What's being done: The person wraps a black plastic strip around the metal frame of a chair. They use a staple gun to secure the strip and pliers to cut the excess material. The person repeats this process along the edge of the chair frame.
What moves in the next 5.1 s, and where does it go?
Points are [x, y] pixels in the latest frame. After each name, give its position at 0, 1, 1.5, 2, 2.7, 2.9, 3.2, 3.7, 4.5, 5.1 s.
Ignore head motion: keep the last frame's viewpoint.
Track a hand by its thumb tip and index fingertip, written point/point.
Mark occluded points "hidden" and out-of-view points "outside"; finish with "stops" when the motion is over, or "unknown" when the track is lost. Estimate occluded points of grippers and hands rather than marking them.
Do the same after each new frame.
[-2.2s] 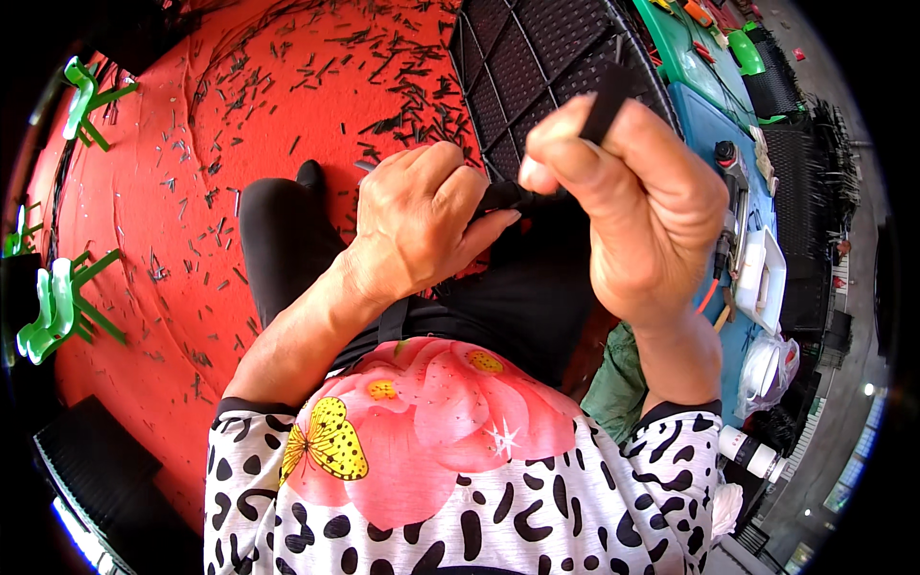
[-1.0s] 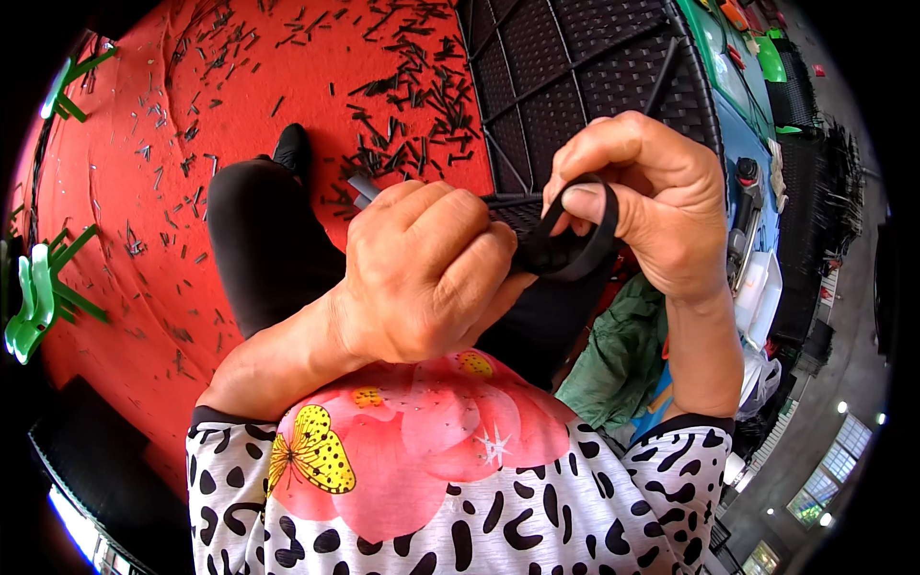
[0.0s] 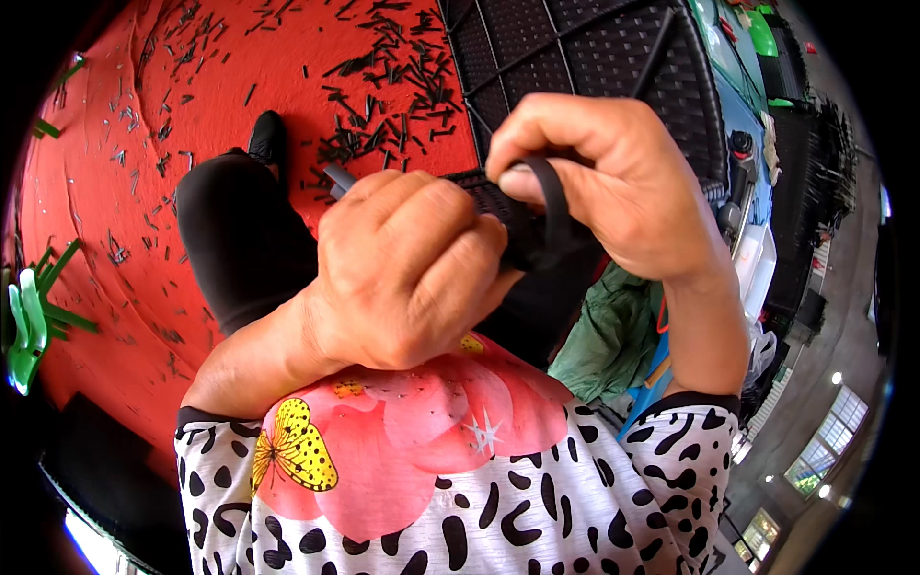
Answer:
black wicker chair: [568, 86] [611, 227] [605, 223] [621, 142] [607, 182] [600, 187] [606, 188] [599, 204] [618, 207] [623, 199]
black plastic strip: [553, 194] [492, 203] [480, 202] [503, 203] [578, 307] [557, 314] [588, 278] [559, 256] [567, 259] [547, 241]
left hand: [490, 258]/[485, 226] [478, 243]/[483, 214] [480, 241]/[486, 216] [483, 251]/[486, 223] [477, 235]/[490, 213] [482, 236]/[492, 215] [489, 230]/[506, 211] [476, 242]/[503, 220] [488, 239]/[504, 217] [485, 244]/[490, 218]
right hand: [501, 183]/[510, 177] [496, 206]/[482, 207] [502, 207]/[480, 201] [530, 266]/[543, 249] [657, 230]/[557, 284] [576, 259]/[543, 302] [621, 265]/[603, 308] [575, 274]/[592, 277] [577, 278]/[598, 274] [549, 257]/[578, 267]

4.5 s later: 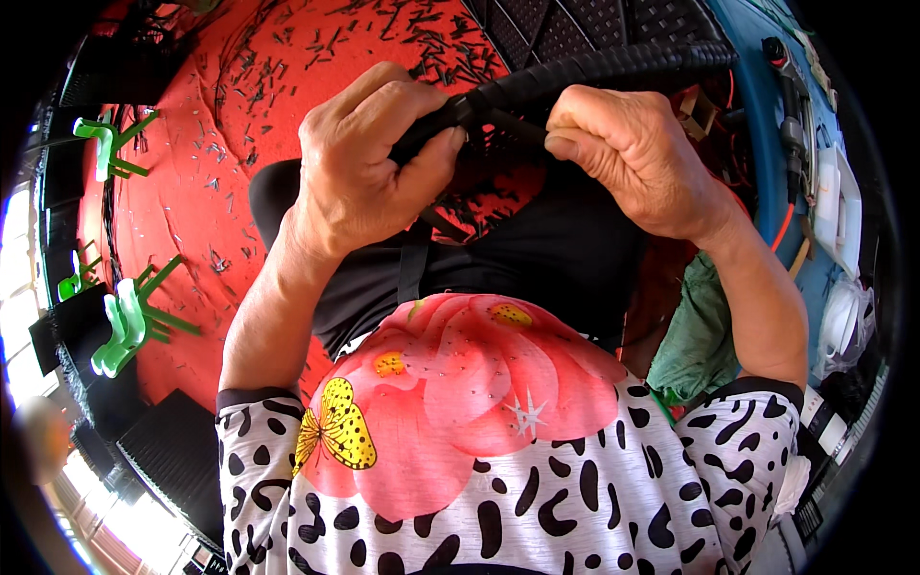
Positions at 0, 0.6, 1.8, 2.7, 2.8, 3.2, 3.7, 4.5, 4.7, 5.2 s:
black wicker chair: [561, 69] [570, 64] [559, 73] [538, 56] [538, 56] [527, 58] [526, 64] [531, 89] [533, 91] [530, 71]
black plastic strip: [525, 131] [515, 130] [540, 133] [562, 85] [561, 89] [540, 108] [527, 122] [539, 138] [543, 140] [495, 87]
left hand: [444, 133]/[438, 104] [446, 140]/[437, 114] [472, 121]/[471, 102] [473, 121]/[475, 97] [469, 122]/[471, 98] [466, 130]/[465, 102] [463, 140]/[451, 111] [457, 140]/[439, 119] stops
right hand: [539, 145]/[577, 147] [528, 148]/[560, 150] [573, 164]/[586, 142] [575, 119]/[580, 85] [564, 123]/[575, 91] [520, 128]/[543, 107] [509, 145]/[512, 119] [485, 106]/[438, 115] [486, 113]/[430, 119] [469, 24]/[450, 14]

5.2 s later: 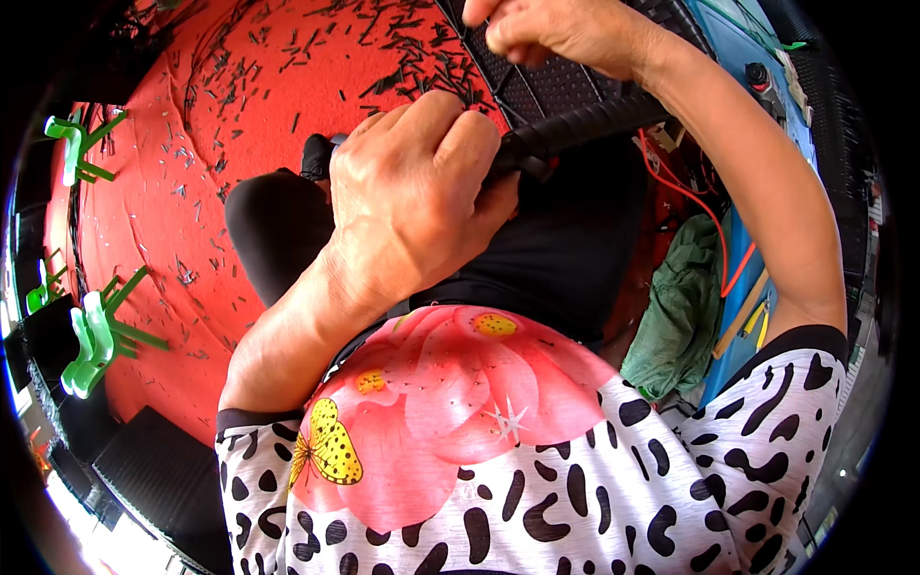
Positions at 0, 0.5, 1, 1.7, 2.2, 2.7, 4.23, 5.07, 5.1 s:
black wicker chair: [561, 108] [562, 129] [561, 128] [568, 134] [563, 134] [557, 140] [540, 142] [573, 117] [575, 117]
black plastic strip: [510, 112] [526, 166] [490, 106] [492, 95] [486, 94] [480, 90] [496, 78] [505, 64] [504, 63]
left hand: [478, 170]/[471, 151] [480, 167]/[473, 147] [482, 175]/[463, 156] [460, 176]/[478, 143] [464, 174]/[471, 139] [460, 174]/[470, 141] [503, 98]/[511, 109] stops
right hand: [492, 45]/[471, 32] [480, 137]/[467, 131] [481, 86]/[485, 65] [488, 44]/[485, 38] [481, 44]/[473, 39] [473, 43]/[464, 36] [485, 45]/[497, 30] [504, 198]/[512, 164] [507, 193]/[514, 165]

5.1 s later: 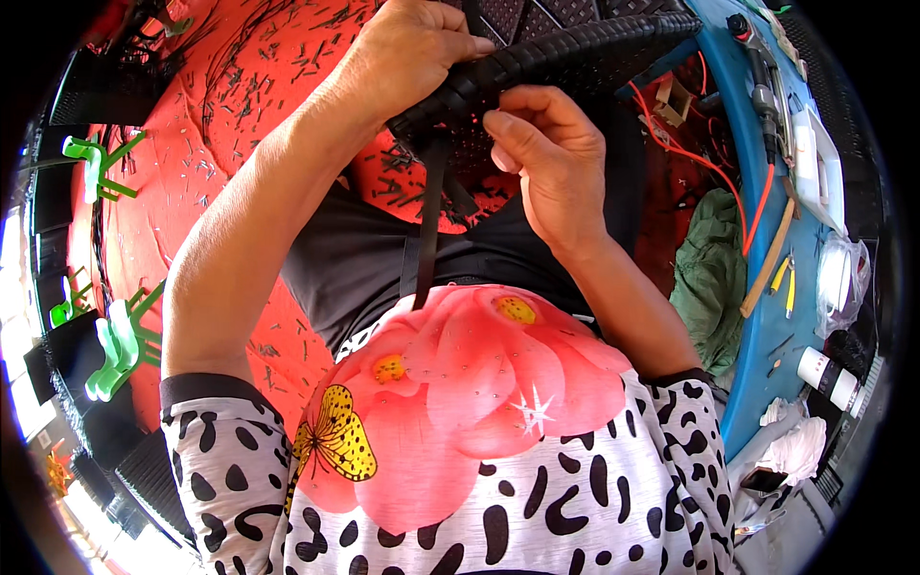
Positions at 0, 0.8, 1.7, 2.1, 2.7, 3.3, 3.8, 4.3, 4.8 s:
black wicker chair: [546, 57] [582, 64] [590, 80] [565, 93] [582, 66] outside [514, 66] [417, 41] outside
black plastic strip: [473, 20] [534, 22] [570, 13] [545, 24] [525, 25] [356, 38] [363, 53] [318, 38] [388, 16]
left hand: [476, 51]/[485, 59] [527, 47]/[513, 63] [555, 44]/[563, 38] [537, 69]/[545, 66] [555, 55]/[545, 74] [364, 67]/[345, 83] [368, 82]/[353, 96] outside [401, 123]/[374, 41]
right hand: [488, 123]/[493, 100] [554, 108]/[564, 110] [621, 84]/[635, 58] [572, 69]/[602, 58] [608, 102]/[610, 28] [479, 89]/[495, 21] [797, 249]/[810, 248] [401, 71]/[375, 1] [395, 49]/outside

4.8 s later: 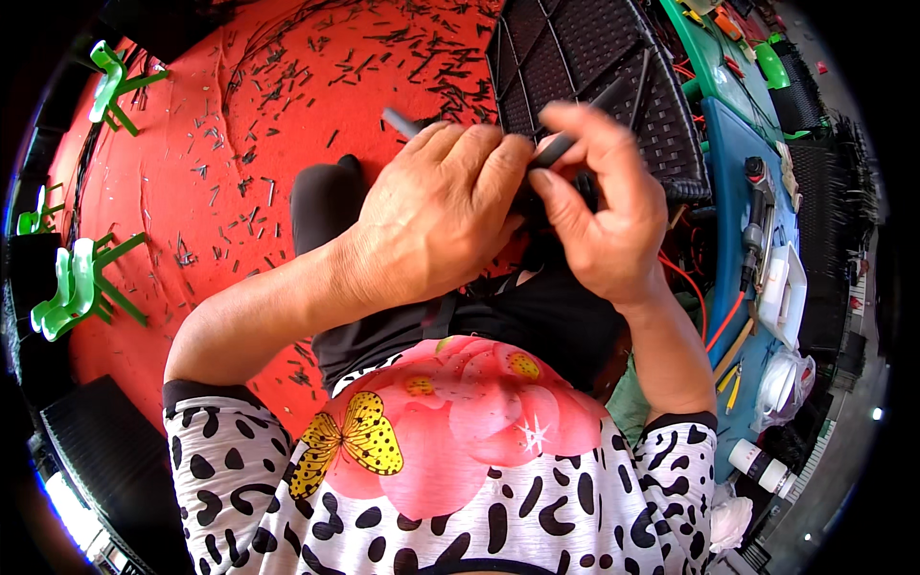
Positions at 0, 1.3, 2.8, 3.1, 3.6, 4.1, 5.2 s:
black wicker chair: [582, 98] [518, 75] [524, 125] [545, 165] [611, 100] [603, 107] [599, 112]
black plastic strip: [561, 144] [536, 113] [519, 114] [512, 134] [476, 155] [464, 153] [462, 152]
left hand: [504, 219]/[524, 146] [502, 208]/[475, 175] [488, 205]/[477, 173] [481, 208]/[477, 173] [473, 210]/[466, 174] [476, 205]/[463, 178] [473, 200]/[460, 183]
right hand: [543, 168]/[551, 105] [476, 139]/[483, 138] [494, 32]/[494, 4] [520, 115]/[493, 97] [479, 150]/[470, 133] [467, 162]/[471, 144] [464, 150]/[483, 165]

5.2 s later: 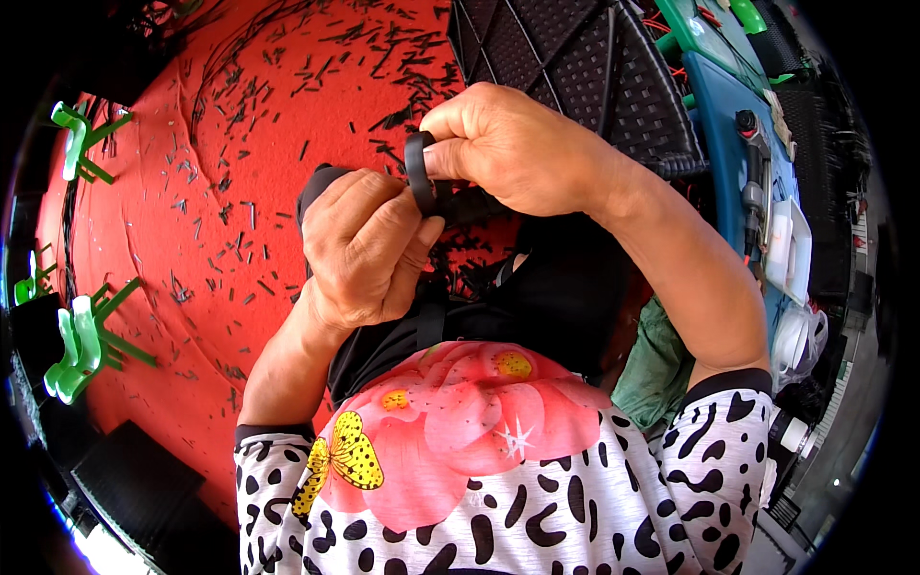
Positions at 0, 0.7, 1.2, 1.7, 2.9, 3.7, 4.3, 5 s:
black wicker chair: [568, 98] [562, 101] [557, 96] [568, 100] [547, 171] [517, 153] [492, 159] [496, 165]
black plastic strip: [417, 168] [415, 170] [422, 165] [426, 165] [473, 267] [505, 238] [508, 225] [498, 237]
left hand: [436, 222]/[417, 208] [430, 214]/[428, 201] [431, 213]/[427, 201] [434, 211]/[427, 202] [441, 205]/[452, 190] [441, 203]/[445, 191] [447, 205]/[448, 195] [440, 230]/[448, 191]
right hand: [417, 167]/[444, 177] [414, 162]/[445, 177] [414, 154]/[443, 176] [428, 168]/[448, 168] [465, 367]/[483, 351] [493, 270]/[499, 257] [484, 240]/[501, 236] [540, 226]/[551, 209]

